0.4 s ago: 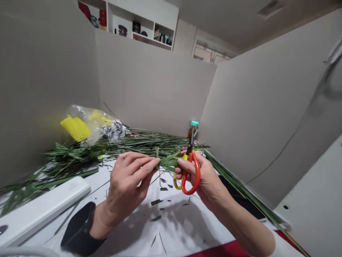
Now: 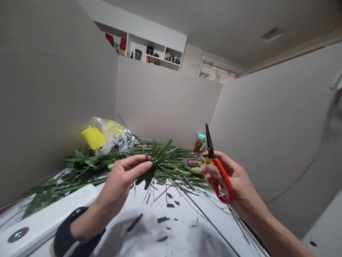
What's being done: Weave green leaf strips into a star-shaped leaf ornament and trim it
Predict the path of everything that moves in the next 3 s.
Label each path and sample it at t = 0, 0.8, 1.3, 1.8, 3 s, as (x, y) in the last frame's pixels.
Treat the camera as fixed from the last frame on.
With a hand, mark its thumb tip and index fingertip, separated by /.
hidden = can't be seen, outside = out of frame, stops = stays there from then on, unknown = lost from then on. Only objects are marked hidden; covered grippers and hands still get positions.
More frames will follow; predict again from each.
red and yellow handled scissors: (216, 170) (189, 178) (188, 184) (195, 182) (205, 207)
green woven star-shaped leaf ornament: (155, 162) (166, 185) (169, 194) (162, 206) hidden
left hand: (154, 161)/(152, 160) (167, 182)/(166, 182) (171, 192)/(170, 187) (165, 199)/(161, 192) unknown
right hand: (204, 162)/(203, 157) (178, 180)/(181, 169) (175, 186)/(180, 176) (184, 182)/(186, 177) (195, 205)/(190, 203)

